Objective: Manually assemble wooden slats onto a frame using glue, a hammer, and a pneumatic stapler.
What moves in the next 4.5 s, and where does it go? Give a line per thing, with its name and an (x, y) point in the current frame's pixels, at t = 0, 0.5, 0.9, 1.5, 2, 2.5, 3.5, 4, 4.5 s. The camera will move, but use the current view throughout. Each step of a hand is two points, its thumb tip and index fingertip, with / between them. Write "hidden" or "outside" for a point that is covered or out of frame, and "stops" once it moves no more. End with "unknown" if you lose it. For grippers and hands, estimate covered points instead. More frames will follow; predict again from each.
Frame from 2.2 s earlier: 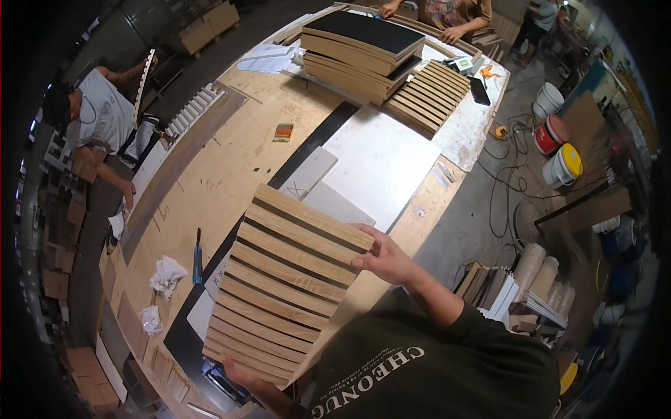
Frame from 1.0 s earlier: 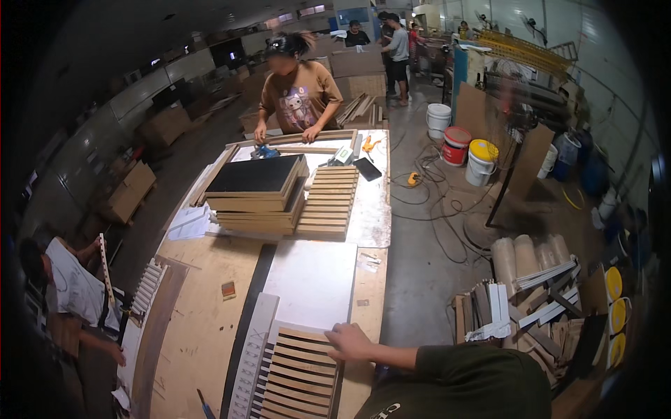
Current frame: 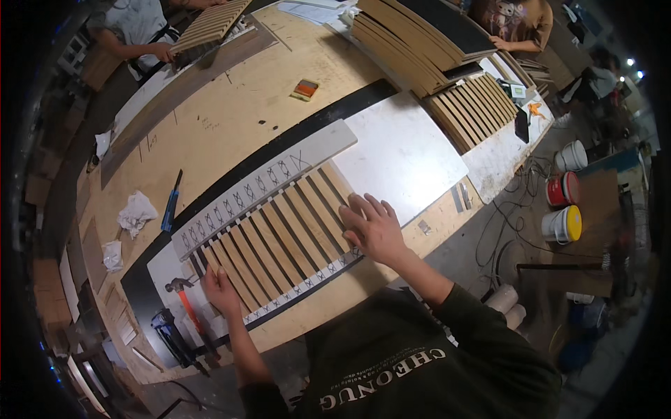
slatted wooden panel: (279, 239) (293, 233) (310, 222) (287, 247) (267, 246) (266, 246) (280, 259) stops
left hand: (219, 271)/(210, 264) (220, 266)/(205, 257) (218, 262)/(210, 260) (215, 275)/(205, 265) (230, 271)/(213, 261) (257, 273)/(240, 262) (221, 249)/(219, 243) (223, 251)/(212, 238) (226, 237)/(214, 224)
right hand: (351, 234)/(347, 210) (347, 235)/(342, 212) (336, 235)/(332, 209) (298, 262)/(290, 228) (306, 257)/(297, 221) (306, 256)/(299, 219) (244, 301)/(242, 259) (242, 299)/(245, 259) (236, 295)/(236, 254)

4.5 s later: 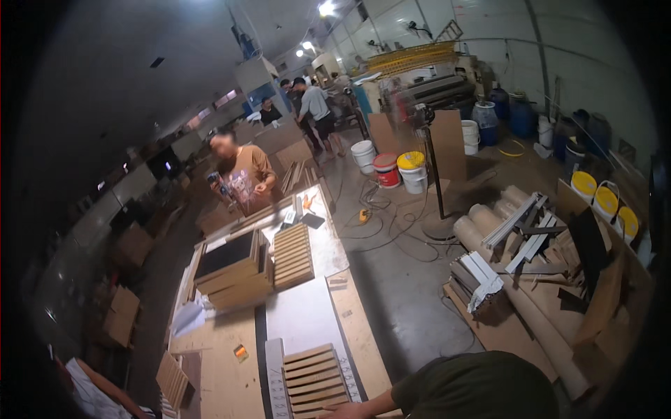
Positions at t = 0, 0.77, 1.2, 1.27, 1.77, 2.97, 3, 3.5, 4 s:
right hand: outside outside outside outside outside (327, 399)/(314, 382) stops

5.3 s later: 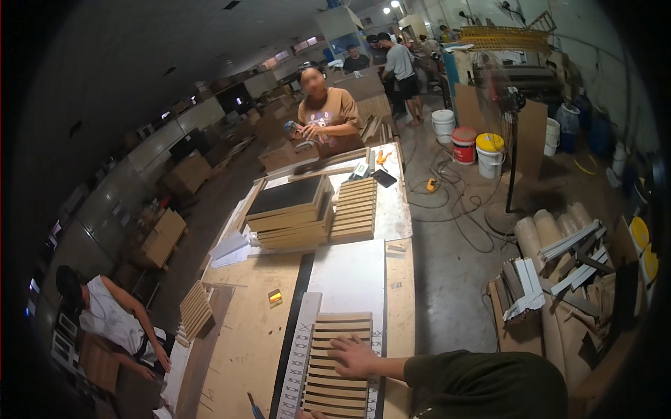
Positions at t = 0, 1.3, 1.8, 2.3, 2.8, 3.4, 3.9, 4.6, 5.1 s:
left hand: (316, 413)/(302, 412) (350, 344)/(343, 339) (392, 301)/(377, 291) (388, 305)/(375, 297) stops
right hand: (338, 367)/(331, 351) (360, 269)/(360, 268) (387, 290)/(389, 289) (387, 288)/(391, 286) (386, 289)/(389, 287) (388, 292)/(389, 292) (413, 264)/(412, 266) (431, 278)/(430, 277) (432, 276)/(433, 273)

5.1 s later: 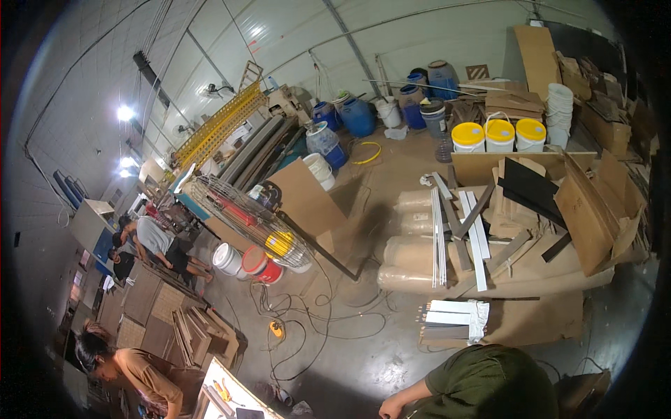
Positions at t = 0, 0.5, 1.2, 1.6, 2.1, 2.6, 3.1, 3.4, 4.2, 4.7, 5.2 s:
right hand: outside/(389, 418) outside outside/(400, 416) (366, 395)/(362, 395) (202, 201)/(204, 180) (233, 261)/(233, 256) (413, 368)/(410, 364) (424, 379)/(423, 373) (415, 385)/(417, 380) (418, 417)/(417, 410) (420, 408)/(422, 402)

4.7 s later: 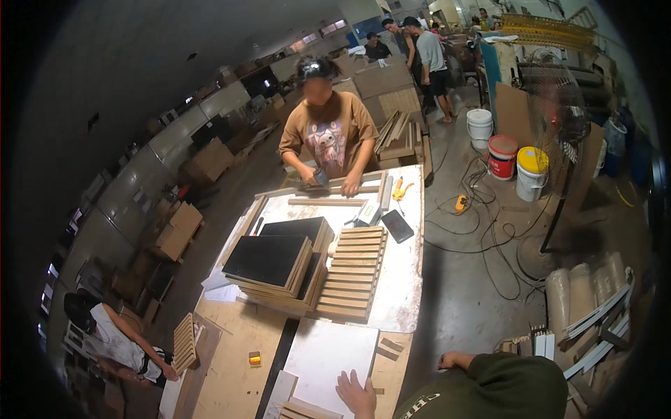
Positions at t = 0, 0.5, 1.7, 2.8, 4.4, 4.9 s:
slatted wooden panel: (306, 412) (306, 412) (306, 412) outside (329, 408) (358, 351)
right hand: (435, 370)/(440, 366) (444, 368)/(449, 367) (448, 370)/(452, 369) (347, 418)/(343, 416) (357, 371)/(353, 363) (398, 329)/(396, 319)

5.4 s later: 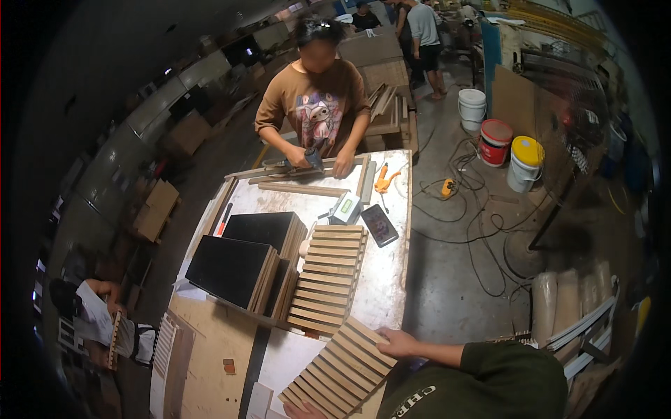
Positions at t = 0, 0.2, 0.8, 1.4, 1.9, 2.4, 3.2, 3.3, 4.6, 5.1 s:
slatted wooden panel: (340, 372) (339, 373) (342, 373) (358, 347) (347, 373) (339, 373) (340, 372) (340, 372) (319, 405) (333, 402)
left hand: (307, 404)/(288, 403) (305, 404)/(288, 402) (308, 404)/(289, 404) (305, 401)/(286, 405) outside (339, 395)/(310, 394) (336, 394)/(314, 389) (336, 394)/(313, 388) outside outside
right hand: (378, 345)/(376, 333) (377, 346)/(376, 336) (379, 346)/(377, 337) (390, 323)/(382, 318) (375, 347)/(378, 333) (372, 350)/(375, 337) (373, 347)/(376, 337) (373, 346)/(376, 337) (327, 368)/(326, 361) (335, 376)/(330, 366)

